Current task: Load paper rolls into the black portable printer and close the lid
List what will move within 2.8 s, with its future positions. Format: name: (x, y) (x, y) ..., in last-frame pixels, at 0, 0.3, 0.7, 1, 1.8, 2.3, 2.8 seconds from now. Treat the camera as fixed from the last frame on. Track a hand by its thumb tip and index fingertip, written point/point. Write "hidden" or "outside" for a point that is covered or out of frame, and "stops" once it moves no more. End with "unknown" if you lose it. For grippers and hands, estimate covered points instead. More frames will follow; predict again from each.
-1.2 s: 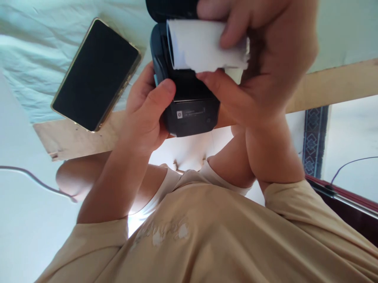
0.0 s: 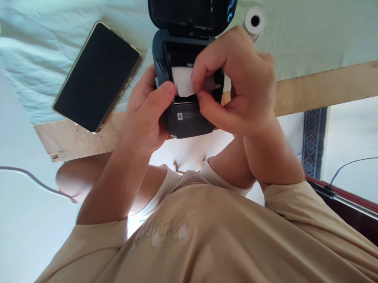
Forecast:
thin white paper roll: (189, 81) (190, 84) (194, 85) (194, 86) (193, 87) (193, 87) (196, 90)
left hand: (171, 78)/(181, 76) (183, 87)/(181, 76) (186, 91)/(180, 68) (189, 93)/(181, 69) (197, 102)/(179, 76) (195, 103)/(179, 73) (194, 104)/(179, 68)
right hand: (208, 96)/(195, 90) (200, 106)/(183, 93) (178, 92)/(175, 72) (199, 116)/(182, 74) (189, 111)/(186, 80) (205, 113)/(197, 85) unknown

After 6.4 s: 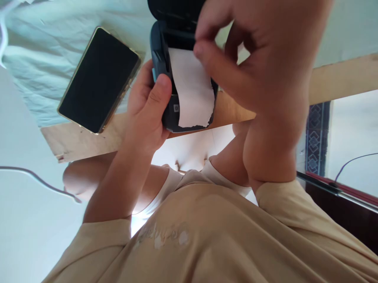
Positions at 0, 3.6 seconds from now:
black portable printer: (184, 77) (171, 111)
right hand: (199, 58)/(192, 52) (207, 129)/(181, 68)

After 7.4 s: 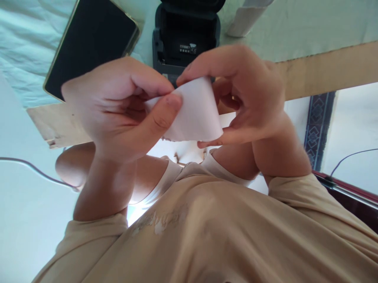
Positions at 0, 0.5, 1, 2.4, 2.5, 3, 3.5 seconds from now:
thin white paper roll: (202, 110) (207, 108) (208, 113) (198, 115) (198, 113) (195, 110) (197, 116)
left hand: (175, 92)/(176, 97) (176, 94)/(181, 103) unknown
right hand: (210, 147)/(180, 74) (217, 157)/(181, 71) (214, 154)/(174, 74) unknown

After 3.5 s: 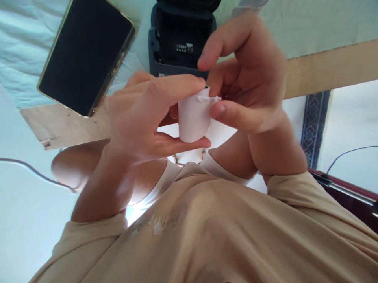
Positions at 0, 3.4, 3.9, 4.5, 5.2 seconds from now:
thick white paper roll: hidden hidden (208, 68) (180, 111) (184, 90)
left hand: (209, 149)/(205, 88) (138, 114)/(187, 92) (153, 109)/(183, 92) (207, 153)/(192, 89) unknown

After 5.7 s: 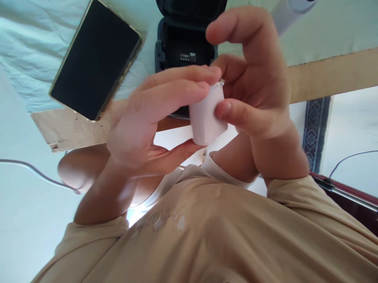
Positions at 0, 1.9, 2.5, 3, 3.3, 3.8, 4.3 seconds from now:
black portable printer: (186, 58) (186, 58) (192, 60) (191, 63) (196, 67) (197, 69) (193, 67)
left hand: (205, 167)/(200, 88) (152, 73)/(156, 48) unknown
right hand: (213, 109)/(200, 35) (257, 35)/outside outside (233, 34)/outside (209, 65)/(219, 24) (214, 59)/(211, 56) (208, 103)/(202, 93)

